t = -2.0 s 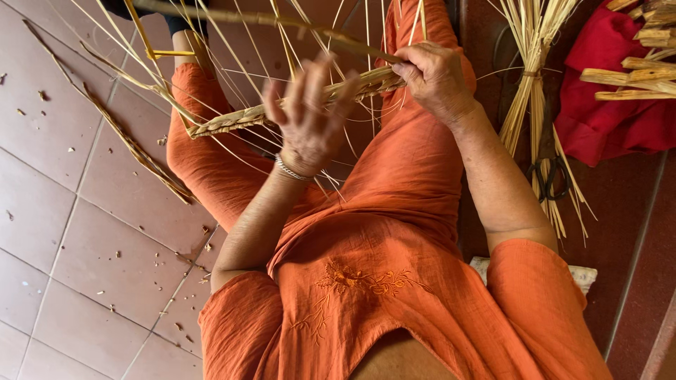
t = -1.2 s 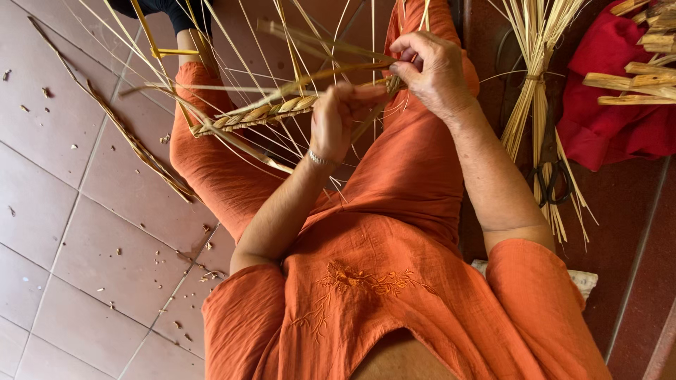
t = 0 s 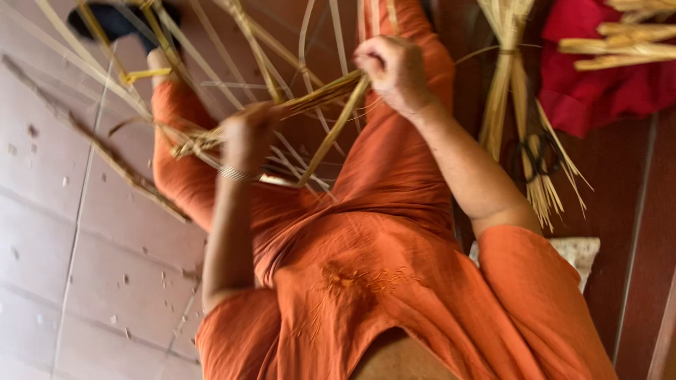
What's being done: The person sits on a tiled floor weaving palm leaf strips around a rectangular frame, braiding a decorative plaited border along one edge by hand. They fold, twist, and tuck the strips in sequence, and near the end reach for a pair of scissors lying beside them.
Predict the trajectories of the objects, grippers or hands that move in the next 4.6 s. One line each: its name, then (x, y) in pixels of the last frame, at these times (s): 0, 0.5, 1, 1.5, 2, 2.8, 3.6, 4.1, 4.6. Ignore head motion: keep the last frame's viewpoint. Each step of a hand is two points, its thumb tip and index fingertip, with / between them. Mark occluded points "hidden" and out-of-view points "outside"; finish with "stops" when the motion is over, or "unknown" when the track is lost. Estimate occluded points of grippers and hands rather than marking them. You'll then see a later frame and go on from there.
yellow wire basket frame with braided edge: (285, 109) (278, 102) (272, 95) (292, 95) (281, 108) (282, 115) stops
long pale dried leaf strip: hidden hidden (652, 35) (438, 91) (115, 132) (502, 69) (265, 113) (260, 62) (269, 85)
left hand: (283, 112)/(281, 112) (236, 107)/(226, 106) (228, 109)/(219, 104) (254, 109)/(257, 89) (21, 218)/outside (377, 77)/(366, 67) (319, 113)/(310, 115) (315, 97)/(312, 84) (340, 48)/(333, 49)
right hand: (358, 50)/(358, 58) (541, 29)/(544, 25) (523, 22)/(524, 24) (324, 112)/(321, 104) (377, 58)/(378, 49) (377, 74)/(382, 70) (362, 60)/(355, 58) (367, 63)/(365, 64) (364, 58)/(361, 57)

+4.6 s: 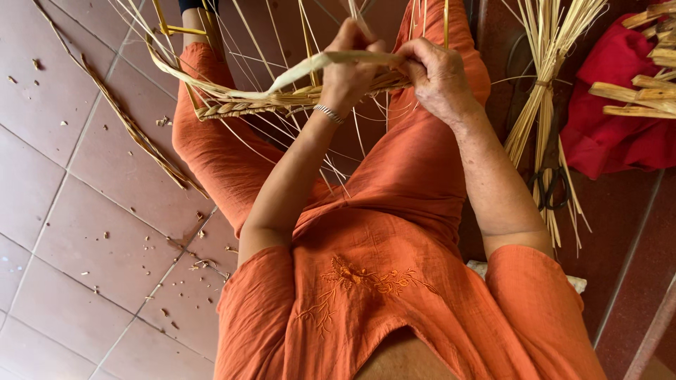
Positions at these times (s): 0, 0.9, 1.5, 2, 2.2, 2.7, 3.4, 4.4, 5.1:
yellow wire basket frame with braided edge: (306, 97) (309, 99) (311, 93) (315, 93) (315, 93) (320, 92) (318, 93) (326, 87) (332, 88)
long pale dried leaf strip: (301, 66) (304, 99) (282, 87) (289, 83) (287, 81) (283, 71) (280, 54) hidden hidden
left hand: (378, 45)/(371, 44) (335, 101)/(325, 104) (213, 94)/(175, 72) (329, 124)/(317, 109) (336, 121)/(330, 116) (339, 131)/(338, 96) (359, 77)/(359, 72) (343, 93)/(340, 75) (342, 98)/(335, 84)
right hand: (401, 60)/(398, 58) (391, 55)/(395, 63) (402, 46)/(398, 40) (408, 46)/(421, 28) (398, 49)/(404, 34) (392, 50)/(386, 48) (389, 66)/(388, 62) (368, 80)/(368, 70) (373, 58)/(392, 27)

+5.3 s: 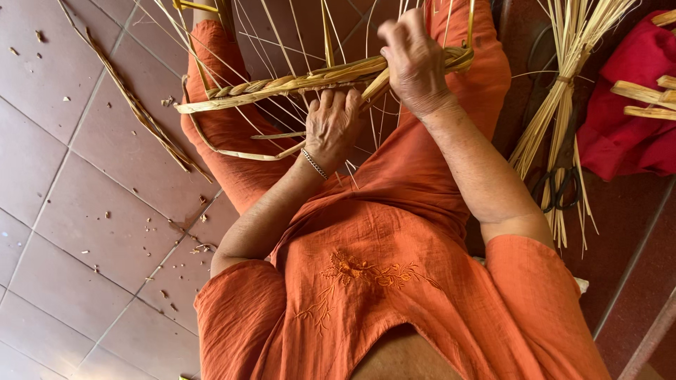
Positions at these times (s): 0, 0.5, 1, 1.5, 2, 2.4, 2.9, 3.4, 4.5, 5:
left hand: (355, 114)/(353, 93) (331, 57)/(337, 48) (379, 35)/(367, 30) (358, 89)/(359, 82) (333, 75)/(326, 55) (327, 90)/(325, 88) (319, 113)/(308, 108) (322, 75)/(328, 66) (343, 78)/(335, 44) (333, 80)/(331, 74)
right hand: (382, 40)/(386, 29) (375, 62)/(379, 58) (386, 54)/(384, 48) (378, 52)/(379, 45) (365, 59)/(371, 57) (373, 48)/(382, 54) (366, 47)/(359, 49) (367, 58)/(372, 53) (364, 55)/(362, 61) (363, 34)/(368, 39)

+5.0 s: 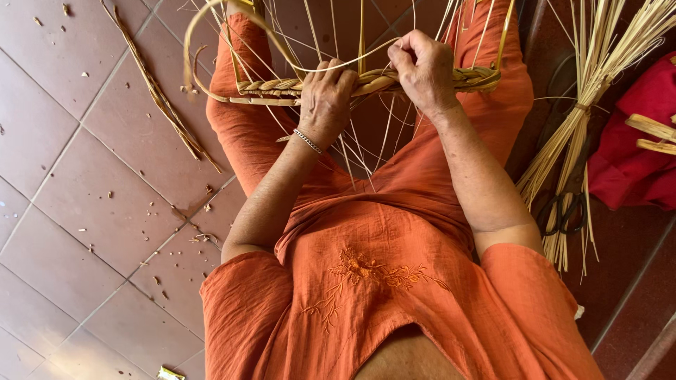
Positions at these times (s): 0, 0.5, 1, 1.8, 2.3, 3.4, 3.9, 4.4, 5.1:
left hand: (353, 84)/(352, 78) (356, 85)/(362, 76) (348, 82)/(338, 84) (327, 86)/(331, 83) (353, 50)/(357, 39) (350, 41)/(351, 30) (342, 48)/(340, 25) (336, 93)/(337, 65) (297, 69)/(306, 76)
right hand: (389, 43)/(394, 49) outside (390, 50)/(391, 53) (381, 82)/(373, 65) (376, 57)/(384, 39) (386, 30)/(388, 13) outside (373, 68)/(379, 59) (515, 46)/(519, 40)

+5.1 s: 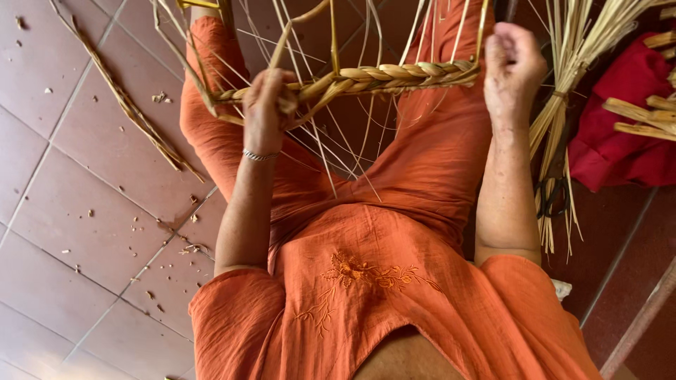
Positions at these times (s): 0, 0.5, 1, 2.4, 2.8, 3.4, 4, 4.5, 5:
yellow wire basket frame with braided edge: (343, 81) (343, 78) (350, 94) (362, 89) stops
left hand: (273, 72)/(283, 78) (183, 51)/(179, 36) (204, 94)/(215, 80) (306, 113)/(302, 108) (290, 99)/(276, 90) (338, 47)/(328, 48) (312, 97)/(309, 73) (292, 108)/(275, 116) (305, 131)/(288, 114)
right hand: (491, 35)/(495, 28) (487, 11)/(473, 25) (503, 4)/(482, 17) (368, 96)/(350, 76) (342, 84)/(344, 83) (355, 79)/(348, 75) (342, 79)/(340, 81) (347, 63)/(350, 73) (344, 60)/(340, 59)

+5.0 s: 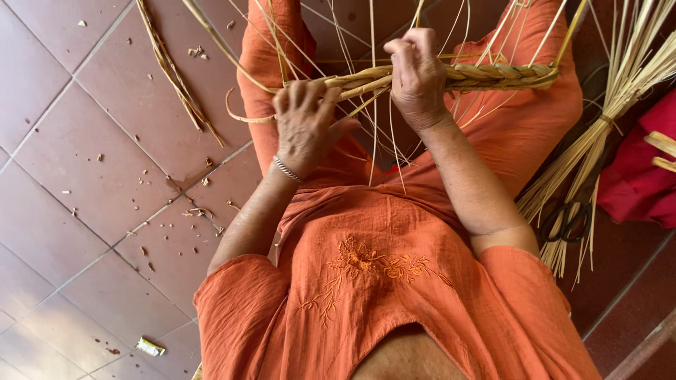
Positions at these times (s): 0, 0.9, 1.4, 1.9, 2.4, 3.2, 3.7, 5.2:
yellow wire basket frame with braided edge: (412, 80) (418, 78) (415, 79) (426, 72) (439, 64) (455, 64) (446, 65) (422, 77)
thin brownish dried leaf strip: (169, 66) (169, 66) (169, 66) (169, 66) (169, 66) (168, 100) (34, 120) (230, 84)
left hand: (341, 111)/(328, 90) (381, 46)/(372, 35) (359, 86)/(357, 58) (327, 78)/(334, 62) (251, 82)/(248, 86) (227, 117)/(224, 111) (134, 132)/(121, 124) (341, 118)/(335, 116)
right hand: (395, 46)/(392, 45) (389, 70)/(387, 64) (378, 67)/(378, 70) (397, 54)/(397, 57) (450, 17)/(447, 25) (456, 44)/(463, 35) (433, 48)/(437, 36) (387, 49)/(379, 39)

